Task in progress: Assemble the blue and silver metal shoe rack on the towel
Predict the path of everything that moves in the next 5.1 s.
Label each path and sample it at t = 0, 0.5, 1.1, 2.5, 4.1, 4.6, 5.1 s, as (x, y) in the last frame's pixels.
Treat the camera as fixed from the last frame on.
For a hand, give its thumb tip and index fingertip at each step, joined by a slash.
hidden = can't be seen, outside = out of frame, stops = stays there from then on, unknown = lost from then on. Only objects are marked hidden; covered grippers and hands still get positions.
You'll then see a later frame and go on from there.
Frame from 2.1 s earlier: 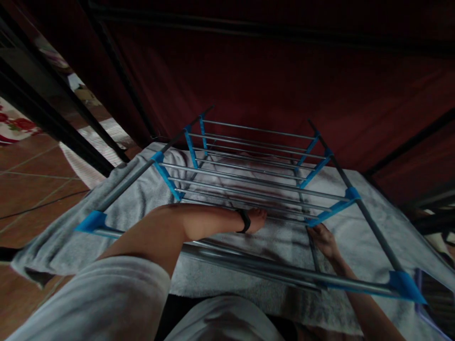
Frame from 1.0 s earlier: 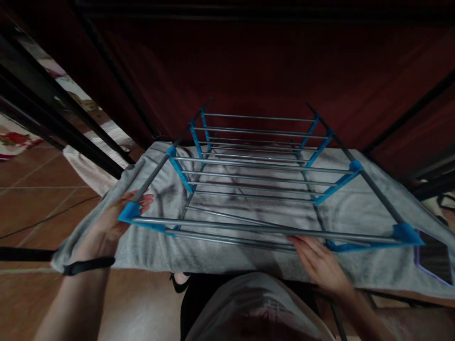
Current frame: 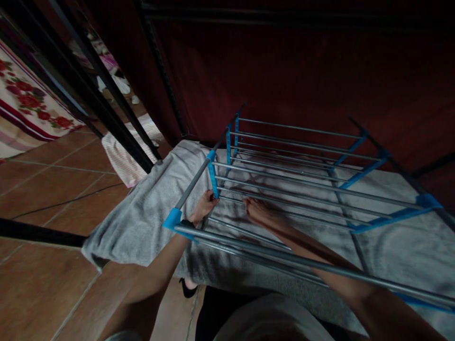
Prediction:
right hand: (250, 208)/(243, 203) (252, 208)/(248, 209) (249, 207)/(246, 209) (244, 208)/(244, 208) (365, 225)/(365, 228) (363, 220)/(363, 225) (336, 222)/(334, 223)

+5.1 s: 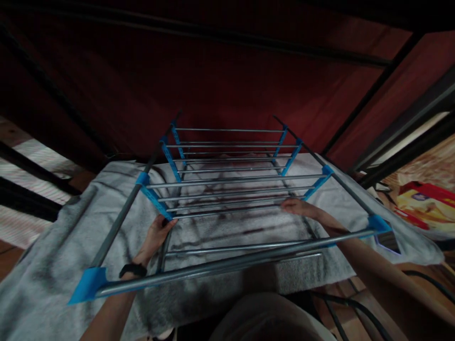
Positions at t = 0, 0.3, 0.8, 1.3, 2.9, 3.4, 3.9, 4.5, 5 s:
right hand: (283, 206)/(282, 207) (260, 216)/(247, 211) (243, 213)/(239, 214) (243, 213)/(240, 215) unknown

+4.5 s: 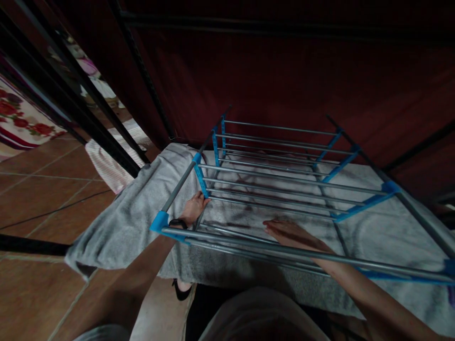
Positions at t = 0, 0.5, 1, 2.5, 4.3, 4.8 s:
blue and silver metal shoe rack: (274, 189) (271, 187) (269, 185) (272, 179) (273, 184) (269, 184)
left hand: (209, 199)/(206, 200) (207, 198)/(205, 199) (207, 198)/(205, 200) (211, 190)/(209, 190) unknown
right hand: (267, 230)/(262, 229) (285, 255)/(271, 244) (327, 280)/(314, 273) (376, 256)/(386, 256) (365, 271)/(356, 259) (357, 267)/(349, 258)

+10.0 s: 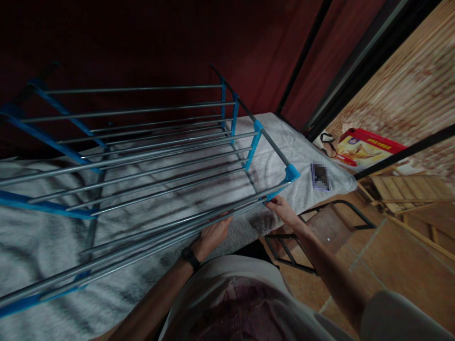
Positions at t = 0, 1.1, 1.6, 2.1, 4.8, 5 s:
blue and silver metal shoe rack: (183, 165) (180, 167) (176, 168) (178, 166) (142, 189) (157, 183)
left hand: (225, 222)/(235, 215) (224, 240)/(242, 231) (240, 212)/(254, 195) (240, 204)/(254, 189) unknown
right hand: (265, 204)/(264, 202) (266, 204)/(262, 198) (286, 190)/(287, 175) (300, 176)/(282, 173) (238, 225)/(223, 211) (194, 238)/(169, 226)

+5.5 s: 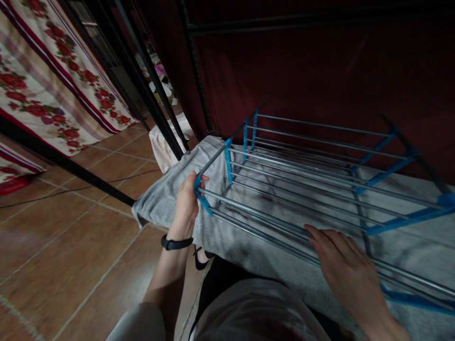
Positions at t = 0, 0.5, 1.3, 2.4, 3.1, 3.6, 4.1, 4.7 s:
left hand: (194, 172)/(205, 181) (196, 173)/(204, 181) (194, 173)/(203, 181) (196, 174)/(209, 182) (196, 170)/(208, 178) (196, 171)/(205, 181) (187, 180)/(203, 185) (197, 191)/(215, 194)
right hand: (314, 247)/(304, 229) (325, 250)/(307, 231) (325, 246)/(306, 230) (326, 249)/(319, 227) unknown

